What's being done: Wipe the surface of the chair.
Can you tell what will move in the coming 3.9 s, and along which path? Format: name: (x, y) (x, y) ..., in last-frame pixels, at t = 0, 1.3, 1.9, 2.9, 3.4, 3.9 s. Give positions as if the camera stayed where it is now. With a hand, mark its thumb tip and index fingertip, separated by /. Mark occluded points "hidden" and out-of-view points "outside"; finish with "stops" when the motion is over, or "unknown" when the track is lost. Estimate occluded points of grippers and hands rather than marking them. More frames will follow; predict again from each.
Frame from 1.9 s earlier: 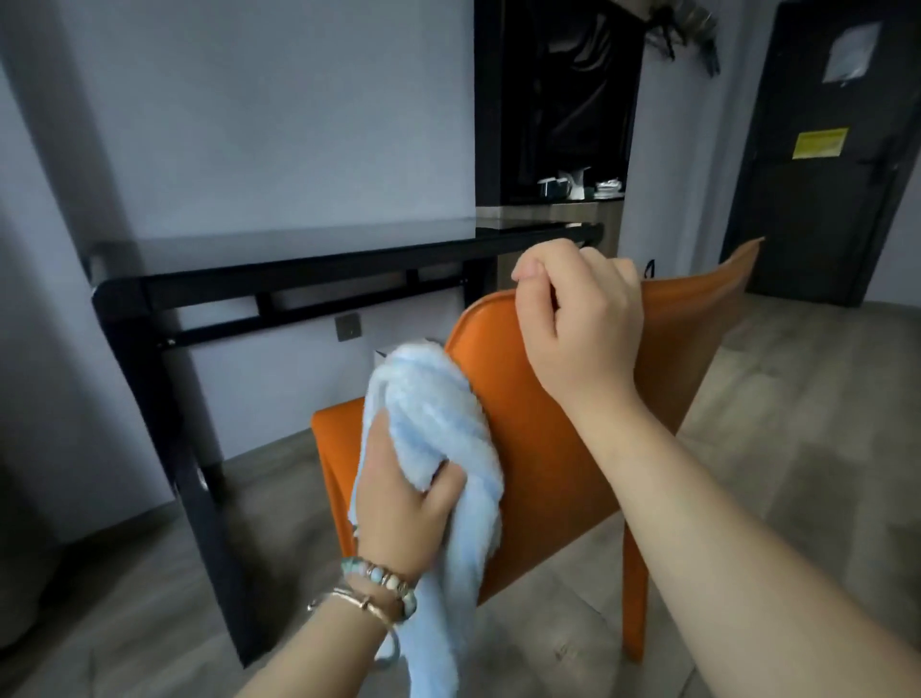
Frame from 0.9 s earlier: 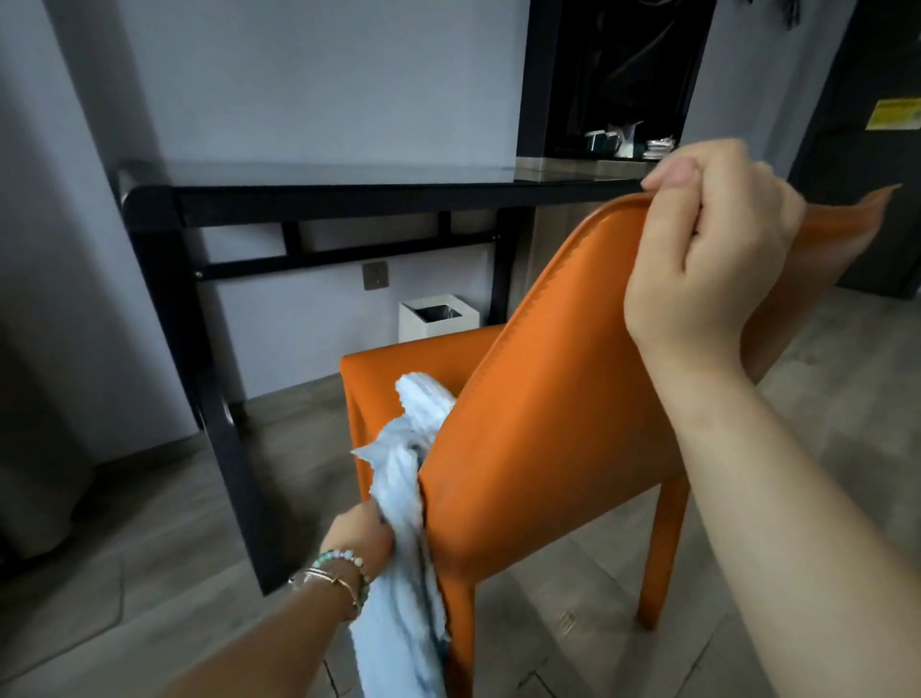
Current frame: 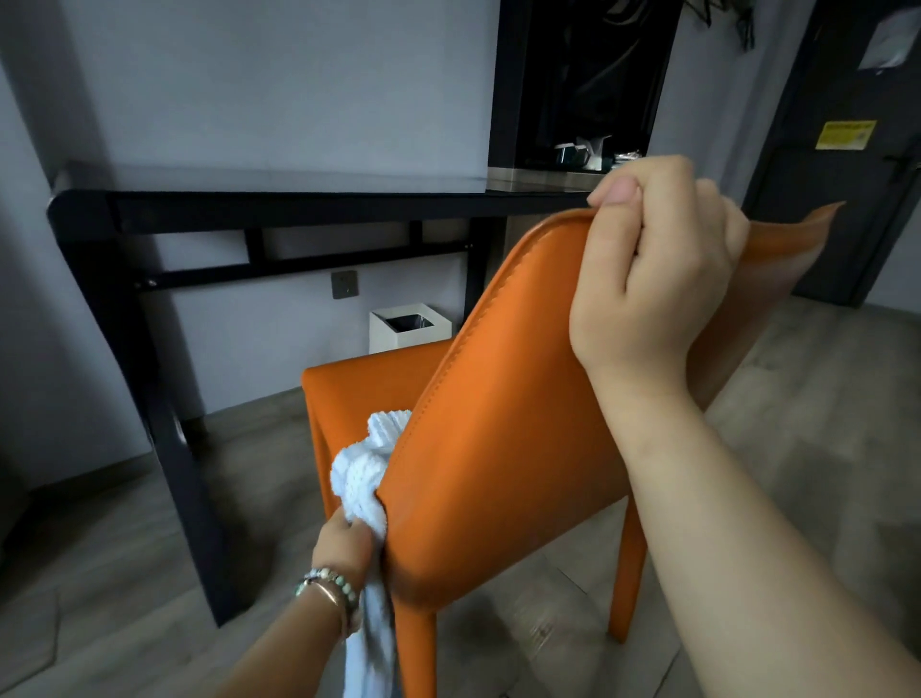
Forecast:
light blue striped towel: (367, 511) (559, 469) (544, 449) (652, 388) (699, 434) (694, 462)
left hand: (369, 518)/(377, 515) (399, 355)/(398, 338) (563, 364)/(481, 366) (577, 367)/(482, 368) (586, 366)/(492, 363) (583, 369)/(492, 361)
right hand: (649, 182)/(605, 199) (648, 403)/(749, 398) (589, 352)/(655, 284) (693, 297)/(777, 226) (811, 282)/(864, 245) (815, 292)/(820, 283)

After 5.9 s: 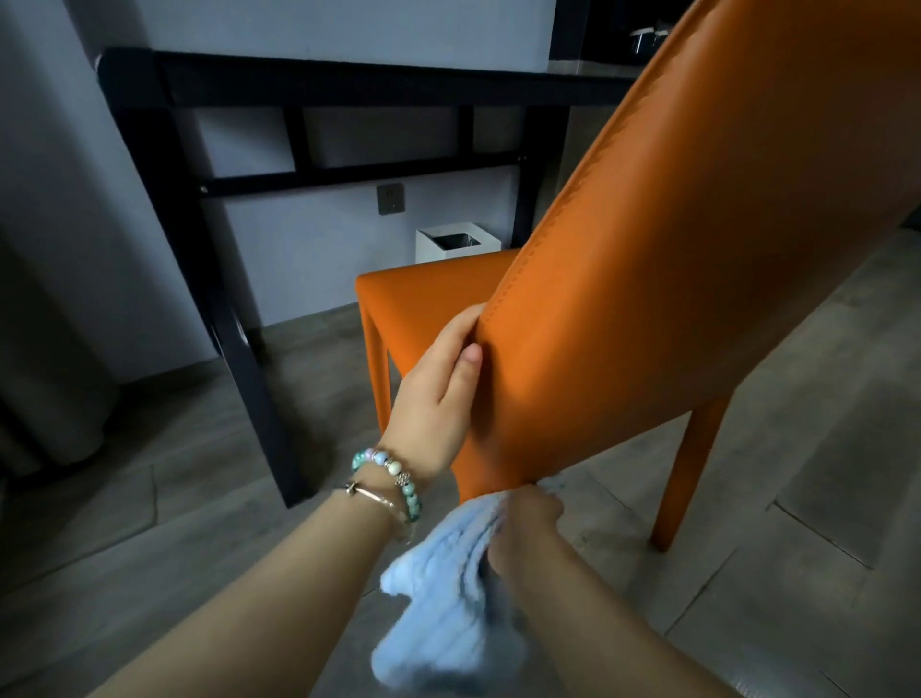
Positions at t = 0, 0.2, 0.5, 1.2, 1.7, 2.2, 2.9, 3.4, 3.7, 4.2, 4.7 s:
light blue striped towel: hidden (464, 541) (399, 557) (476, 525) (482, 513) (491, 525) (449, 527) (228, 347) outside outside outside

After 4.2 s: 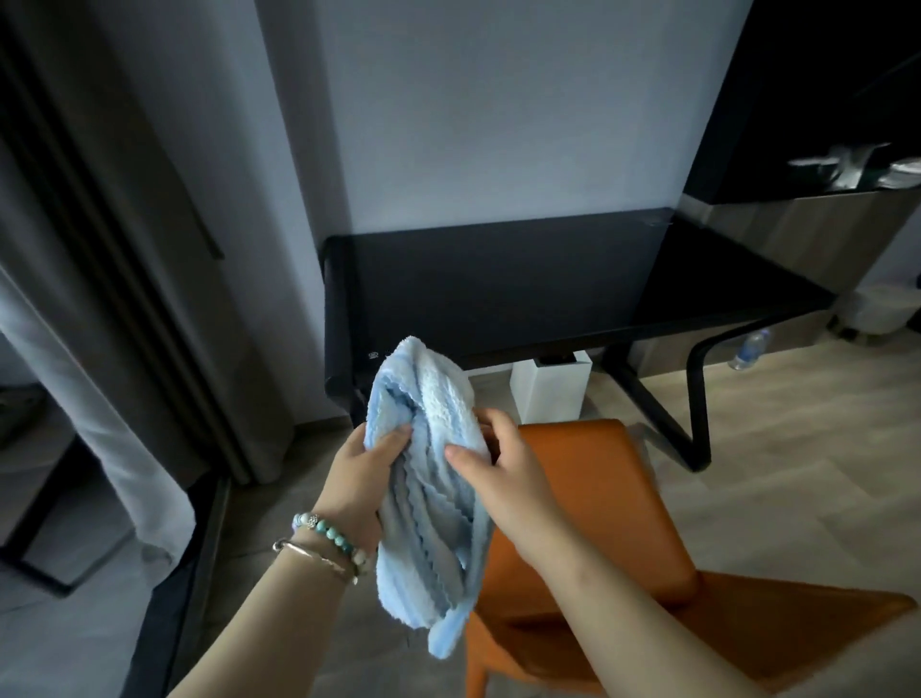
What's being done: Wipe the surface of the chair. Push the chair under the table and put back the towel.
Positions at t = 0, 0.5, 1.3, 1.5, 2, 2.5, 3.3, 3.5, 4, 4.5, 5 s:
light blue striped towel: (427, 489) (601, 442) outside outside outside outside (557, 458) (550, 454) (642, 426) (690, 296) (701, 227)
orange chair: (626, 568) (626, 568) (626, 568) (626, 568) (626, 568) (608, 525) (551, 388) (558, 378) (609, 296) stops
left hand: (413, 423)/(419, 420) (600, 374)/(582, 395) (650, 606)/(629, 628) outside (658, 637)/(655, 680) (655, 585)/(626, 602) (532, 397)/(520, 416) (532, 387)/(521, 412) (604, 376)/(594, 375) (680, 257)/(652, 248) (647, 175)/(646, 186)
right hand: (445, 440)/(454, 411) (598, 449)/(567, 414) (687, 587)/(697, 601) (753, 645)/(764, 669) (803, 622)/(793, 642) (734, 569)/(722, 562) (593, 384)/(590, 393) (587, 383)/(587, 390) (626, 370)/(620, 384) (683, 249)/(667, 230) (701, 152)/(681, 156)

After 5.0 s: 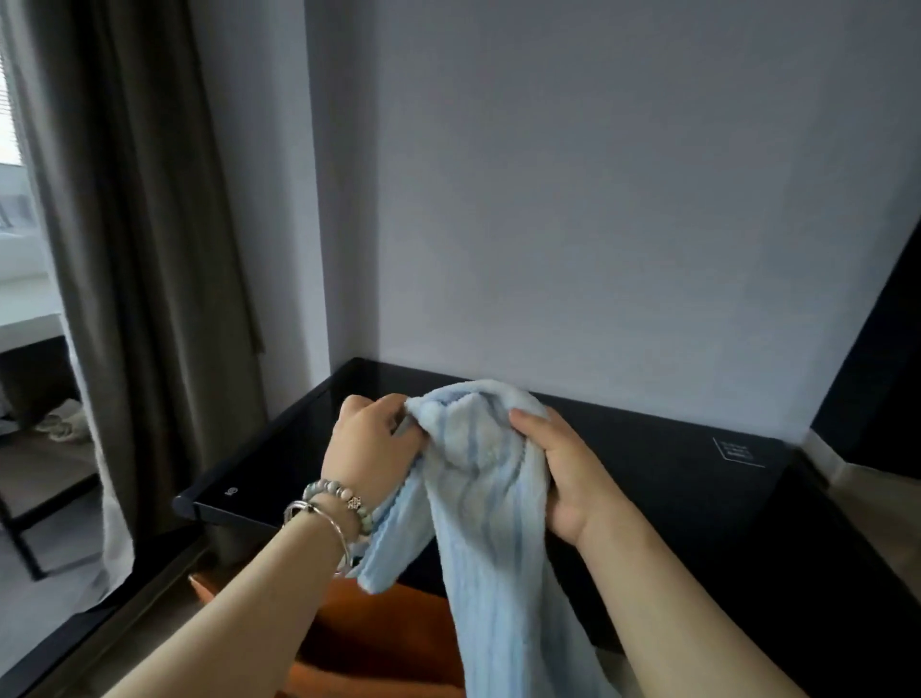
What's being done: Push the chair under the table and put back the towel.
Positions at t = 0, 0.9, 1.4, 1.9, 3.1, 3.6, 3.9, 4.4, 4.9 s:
light blue striped towel: (482, 518) (430, 456) (471, 467) (552, 429) (730, 613) outside outside outside outside
left hand: (420, 413)/(416, 427) (435, 357)/(408, 364) (454, 424)/(458, 407) (480, 340)/(517, 356) (665, 564)/(638, 528) (851, 653)/(833, 667) outside outside outside
right hand: (503, 409)/(492, 403) (504, 369)/(499, 353) (514, 388)/(530, 381) (617, 308)/(580, 328) (748, 568)/(768, 560) outside outside outside outside

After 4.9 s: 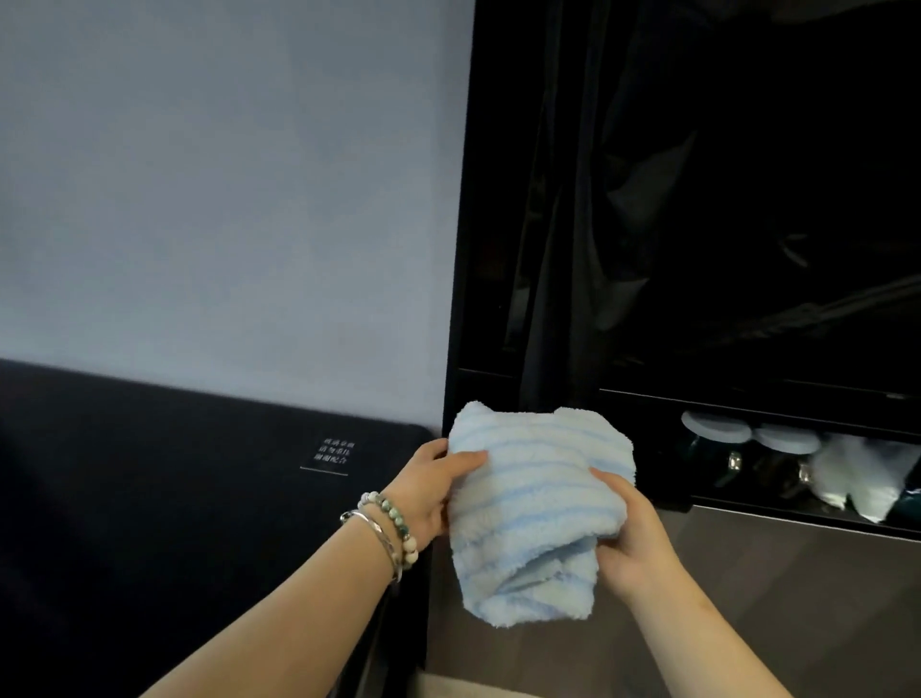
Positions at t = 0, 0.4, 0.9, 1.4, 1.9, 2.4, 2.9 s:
light blue striped towel: (532, 507) (639, 497) (673, 489) (638, 480) (617, 462) (613, 446) (607, 447)
left hand: (491, 453)/(482, 446) (631, 478)/(601, 453) (632, 459)/(648, 482) (625, 451)/(613, 458) (589, 439)/(585, 435) (558, 458)/(573, 431) (571, 458)/(576, 430)
right hand: (572, 468)/(571, 473) (667, 457)/(699, 468) (706, 465)/(739, 472) (655, 455)/(638, 492) (649, 441)/(637, 452) (664, 429)/(655, 427) (638, 462)/(627, 441)

